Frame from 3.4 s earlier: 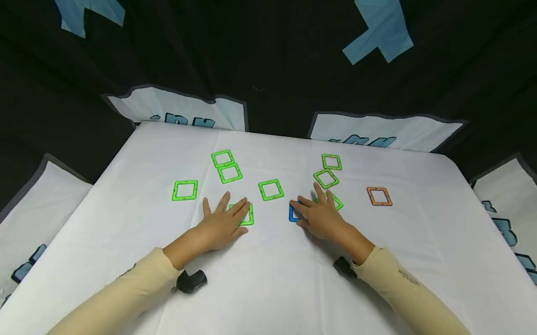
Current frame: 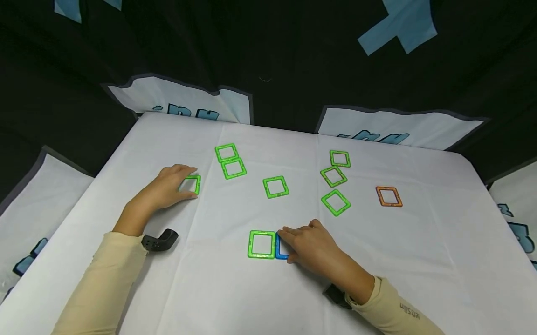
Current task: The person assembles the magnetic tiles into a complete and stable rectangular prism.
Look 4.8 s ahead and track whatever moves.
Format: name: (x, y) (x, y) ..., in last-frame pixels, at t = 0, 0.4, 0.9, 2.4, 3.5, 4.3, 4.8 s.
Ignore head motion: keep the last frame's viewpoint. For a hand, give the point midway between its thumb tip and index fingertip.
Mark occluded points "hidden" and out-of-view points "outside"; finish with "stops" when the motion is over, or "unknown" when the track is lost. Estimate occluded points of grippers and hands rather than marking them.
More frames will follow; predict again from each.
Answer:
green square magnetic tile: (188, 184) (194, 191) (232, 229) (244, 244) stops
green square magnetic tile: (234, 167) (234, 167) (234, 167) (234, 167) (247, 179) (255, 191) (271, 210)
left hand: (193, 182) (199, 188) (233, 230) (243, 243) (243, 243) (243, 242) (244, 238)
right hand: (277, 246) (277, 246) (277, 246) (274, 244) (240, 172) (249, 197) (271, 211)

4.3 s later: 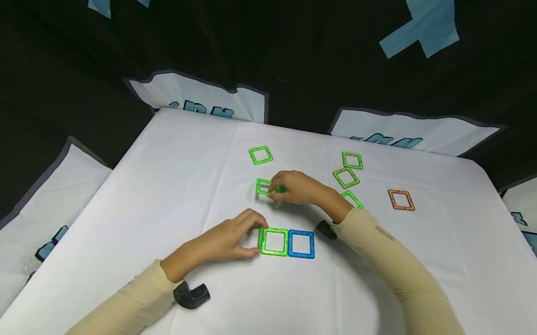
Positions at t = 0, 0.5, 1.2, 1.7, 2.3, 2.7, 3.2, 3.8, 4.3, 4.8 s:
green square magnetic tile: (269, 189) (285, 208) (275, 221) stops
green square magnetic tile: (261, 154) (261, 154) (261, 154) (261, 154) (261, 154) (258, 153) (261, 161) (290, 196) (281, 227) (279, 228)
right hand: (263, 194) (285, 209) (276, 221) (275, 223) (274, 193) (256, 158) (255, 162) (280, 199) (269, 231) (268, 231)

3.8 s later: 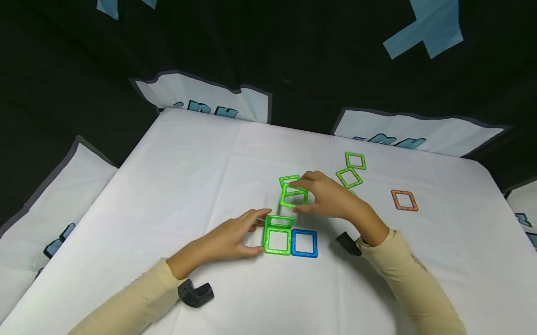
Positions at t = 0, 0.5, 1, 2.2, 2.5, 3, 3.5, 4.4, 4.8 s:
green square magnetic tile: (294, 196) (282, 228) stops
green square magnetic tile: (291, 185) (291, 185) (291, 185) (291, 185) (291, 185) (293, 187) (307, 200) (282, 256) (277, 249)
right hand: (283, 199) (272, 231) (271, 230) (276, 221) (290, 181) (289, 181) (303, 191) (287, 251) (280, 252)

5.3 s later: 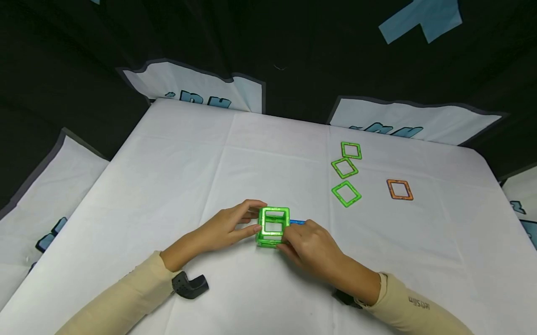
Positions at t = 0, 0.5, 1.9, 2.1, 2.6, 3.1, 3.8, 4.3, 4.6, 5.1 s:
green square magnetic tile: (347, 194) (347, 194) (347, 193) (343, 197) (330, 203) (305, 207) (304, 213) stops
right hand: (277, 243) (285, 245) (339, 188) (345, 193) (327, 196) (303, 205) (297, 212) (296, 214) (303, 196) (333, 171)

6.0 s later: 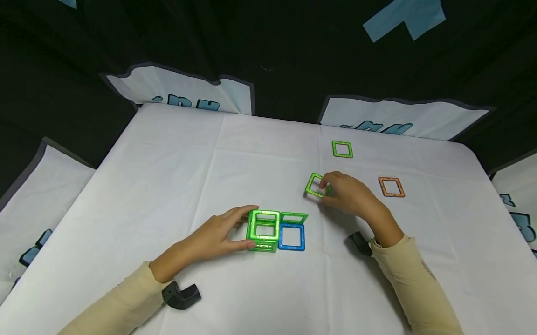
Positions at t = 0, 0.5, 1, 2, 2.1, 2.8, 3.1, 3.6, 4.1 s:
green square magnetic tile: (318, 186) (298, 224) (294, 226) (287, 219) stops
green square magnetic tile: (342, 149) (342, 149) (342, 149) (342, 149) (342, 149) (334, 167) (317, 208) (307, 220) (302, 221)
right hand: (314, 195) (298, 229) (293, 234) (319, 166) (324, 156) (320, 166) (308, 203) (295, 217) (293, 218)

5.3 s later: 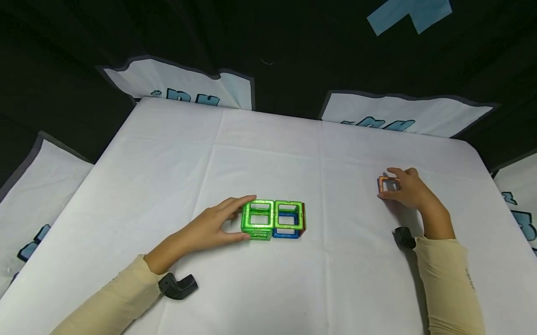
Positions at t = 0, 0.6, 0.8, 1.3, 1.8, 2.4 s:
orange square magnetic tile: (390, 186) (373, 201) (362, 204) (324, 231) (285, 239) (285, 237)
right hand: (375, 181) (362, 187) (356, 193) (322, 225) (285, 241) (289, 237)

